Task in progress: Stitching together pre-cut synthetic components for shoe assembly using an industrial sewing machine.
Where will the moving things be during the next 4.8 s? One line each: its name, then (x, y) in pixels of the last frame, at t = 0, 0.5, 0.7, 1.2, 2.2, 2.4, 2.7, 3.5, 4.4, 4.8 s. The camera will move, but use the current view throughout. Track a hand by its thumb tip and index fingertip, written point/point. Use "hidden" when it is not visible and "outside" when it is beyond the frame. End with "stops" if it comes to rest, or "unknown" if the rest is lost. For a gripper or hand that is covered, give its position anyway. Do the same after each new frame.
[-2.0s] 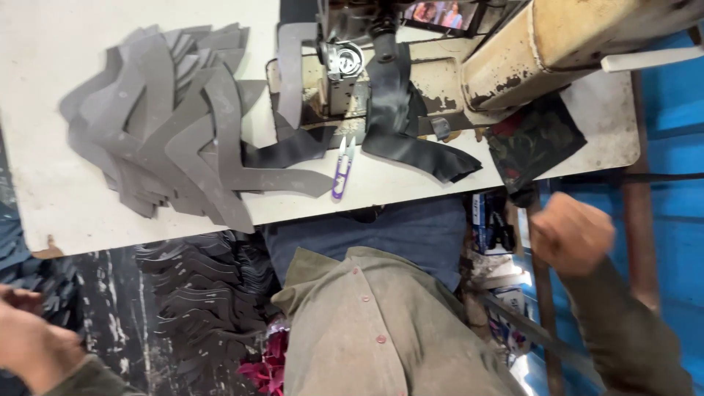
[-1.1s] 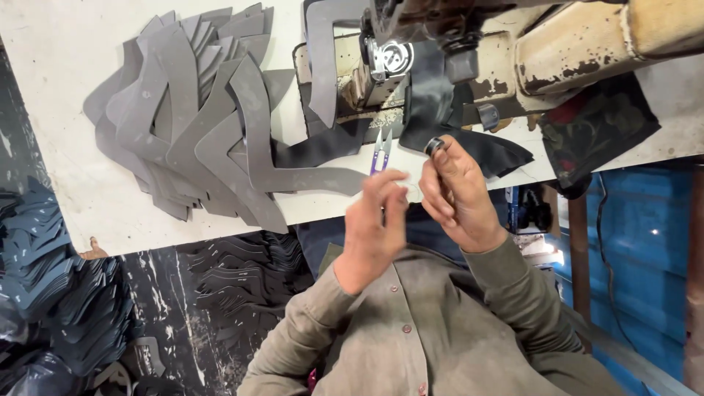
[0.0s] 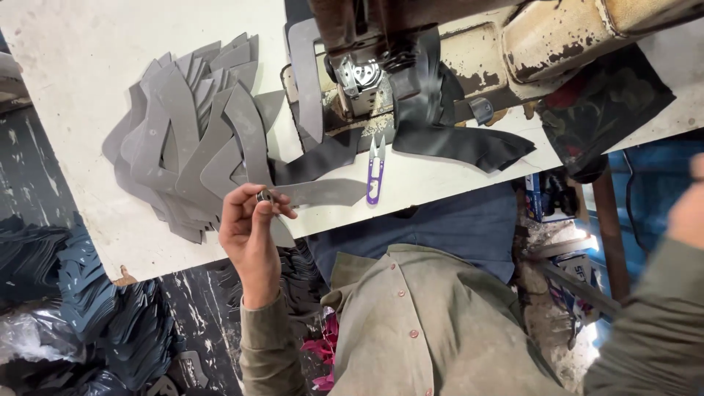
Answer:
small metal bobbin: (264, 197) (395, 203) (314, 197) (392, 173) (253, 187) (339, 171) (384, 163) (281, 181) (384, 146) (360, 101)
left hand: (266, 200)/(264, 188) (398, 211)/(389, 194) (315, 204)/(315, 191) (394, 184)/(391, 164) (247, 190)/(244, 179) (345, 180)/(334, 158) (388, 175)/(380, 150) (290, 186)/(285, 171) (379, 149)/(390, 133) (362, 105)/(362, 89)
right hand: (603, 145)/(595, 140) (421, 229)/(412, 223) (642, 141)/(645, 156) (421, 204)/(413, 184) outside (547, 116)/(533, 110) (402, 181)/(387, 137) (666, 117)/(677, 122) (411, 146)/(397, 141) (400, 77)/(401, 82)

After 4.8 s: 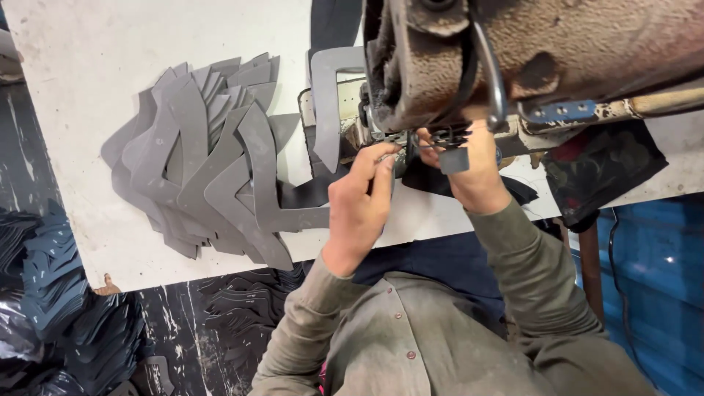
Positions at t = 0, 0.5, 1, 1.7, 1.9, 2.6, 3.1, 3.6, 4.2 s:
purple thread snips: (405, 197) (405, 197) (394, 192) (412, 194) (424, 191) (393, 211) (371, 225) (447, 270) (570, 144)
left hand: (389, 160)/(391, 144) (376, 177)/(387, 162) (394, 207)/(388, 178) (414, 192)/(416, 174) (425, 192)/(428, 186) (420, 254)/(425, 229) (387, 214)/(391, 210) (450, 248)/(467, 234) (397, 228)/(406, 217)
right hand: (427, 134)/(426, 138) (446, 124)/(459, 112) (424, 191)/(408, 196) (427, 222)/(411, 223) (425, 227)/(412, 228) (502, 248)/(487, 250) (526, 294)/(537, 283) (442, 273)/(428, 252) (572, 152)/(574, 148)

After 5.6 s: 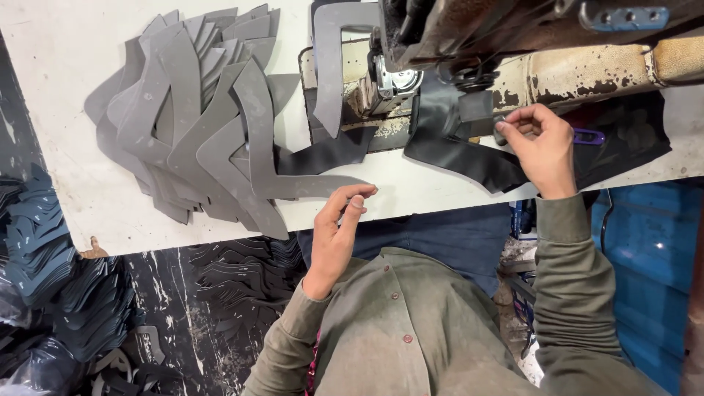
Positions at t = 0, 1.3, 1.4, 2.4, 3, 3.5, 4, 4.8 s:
small metal bobbin cover: (500, 131) (412, 85) (398, 89) stops
grey L-shaped shoe piece: (328, 19) (328, 19) (328, 19) (341, 16) (311, 81) (318, 57) (361, 57) (355, 65)
left hand: (359, 198)/(373, 190) (331, 185)/(343, 187) (333, 185)/(343, 186) (313, 96)/(286, 66) (331, 130)/(317, 101) (339, 110)/(326, 82) (364, 87)/(361, 65) (358, 105)/(343, 61)
right hand: (501, 126)/(509, 122) (446, 84)/(443, 78) (444, 76)/(446, 80) (445, 130)/(434, 116) (412, 164)/(394, 161) (418, 141)/(404, 143) (398, 104)/(411, 94) (399, 108)/(408, 96)

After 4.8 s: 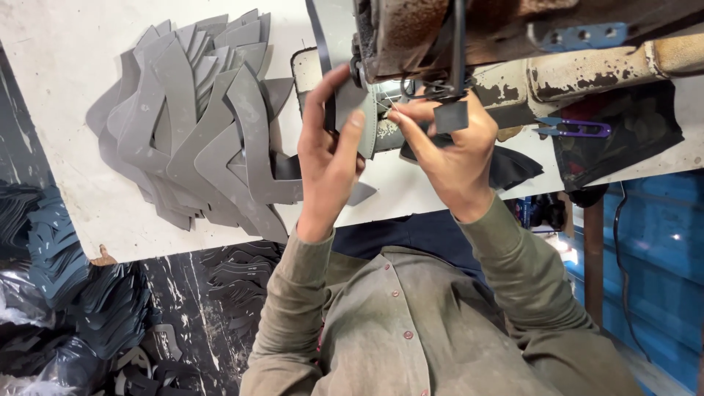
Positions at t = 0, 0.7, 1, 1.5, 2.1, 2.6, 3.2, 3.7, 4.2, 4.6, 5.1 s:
grey L-shaped shoe piece: (348, 72) (342, 64) (342, 48) (330, 58) (330, 58) (330, 58) (330, 58) (330, 58) (330, 58) (330, 58) hidden
grey L-shaped shoe piece: (262, 190) (262, 190) (262, 190) (262, 190) (265, 195) (303, 218) (356, 269) (339, 232) (331, 229) (341, 223) (353, 211)
black L-shaped shoe piece: (286, 166) (286, 166) (286, 166) (286, 166) (286, 166) (338, 220) (339, 273) (347, 222) (344, 214) (325, 220) (366, 180)
left hand: (353, 111)/(336, 68) (353, 108)/(346, 76) (357, 82)/(354, 64) (293, 132)/(268, 101) (270, 158)/(232, 148) (315, 195)/(300, 186) (328, 171)/(342, 151) (364, 151)/(350, 108) (358, 121)/(350, 95) (365, 123)/(350, 82) (365, 128)/(342, 79)
right hand: (394, 112)/(402, 100) (369, 134)/(369, 130) (383, 111)/(373, 110) (412, 150)/(437, 126) (422, 148)/(434, 136) (328, 221)/(327, 200) (366, 258)/(378, 253) (353, 226)/(350, 220) (346, 224)/(347, 221) (356, 215)/(364, 213) (369, 201)/(376, 197)

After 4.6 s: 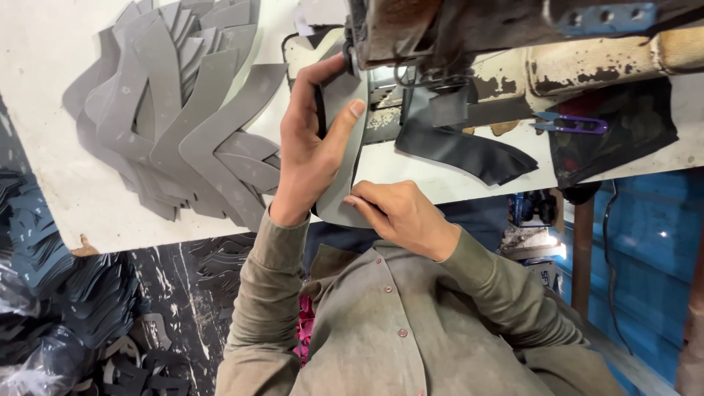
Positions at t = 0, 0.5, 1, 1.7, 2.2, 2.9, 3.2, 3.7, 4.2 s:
grey L-shaped shoe piece: (334, 210) (346, 199) (349, 156) (349, 98) (371, 94) (402, 119) (398, 128) (391, 137) (342, 143)
black L-shaped shoe piece: (317, 207) (360, 165) (335, 173) (328, 109) hidden hidden hidden hidden (329, 162)
left hand: (362, 106)/(346, 61) (362, 112)/(338, 58) (360, 141)/(340, 108) (358, 103)/(337, 64) (344, 34)/(352, 6) (360, 78)/(358, 44) (355, 92)/(343, 55) (350, 100)/(334, 60) (362, 150)/(343, 110)
right hand: (351, 203)/(360, 201) (364, 189)/(372, 184) (374, 141)/(378, 136) (417, 98)/(423, 82) unknown

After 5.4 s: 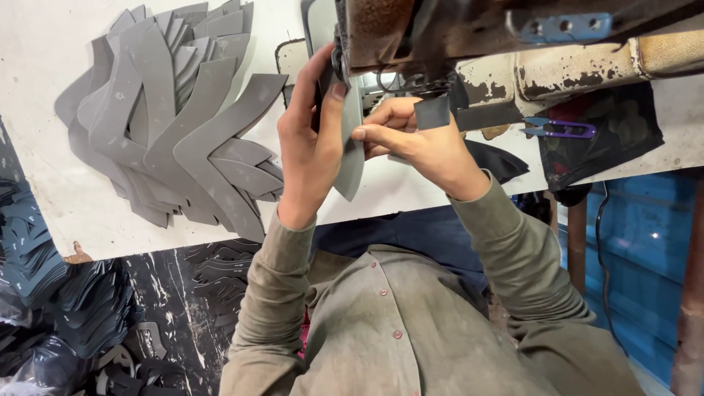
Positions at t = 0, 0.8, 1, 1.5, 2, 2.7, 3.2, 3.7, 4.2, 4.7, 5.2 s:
grey L-shaped shoe piece: (337, 61) (311, 36) (295, 25) (299, 54) (299, 54) (299, 54) (299, 54) (299, 54) hidden hidden hidden
grey L-shaped shoe piece: (189, 153) (189, 153) (189, 153) (191, 149) (315, 189) (335, 235) (329, 217) (353, 190) (343, 130) (340, 59) (328, 45)
black L-shaped shoe piece: (416, 146) (416, 146) (416, 146) (440, 140) (331, 196) (363, 218) (362, 213) (366, 205) (331, 143) (323, 65) (313, 62)
left hand: (337, 91)/(330, 55) (338, 85)/(331, 58) (330, 62)/(321, 42) (214, 155)/(178, 130) (301, 196)/(305, 184) (346, 146)/(341, 108) (340, 105)/(332, 83) (342, 110)/(326, 76) (354, 136)/(333, 105) (332, 78)/(320, 46) (334, 131)/(326, 87)
right hand: (367, 130)/(363, 132) (368, 110)/(360, 108) (399, 118)/(404, 110) (449, 132)/(458, 139) (335, 191)/(330, 179) (356, 230)/(349, 224) (348, 212)/(345, 210) (366, 173)/(362, 170) (385, 118)/(390, 102) (377, 131)/(378, 125) (364, 131)/(357, 135)

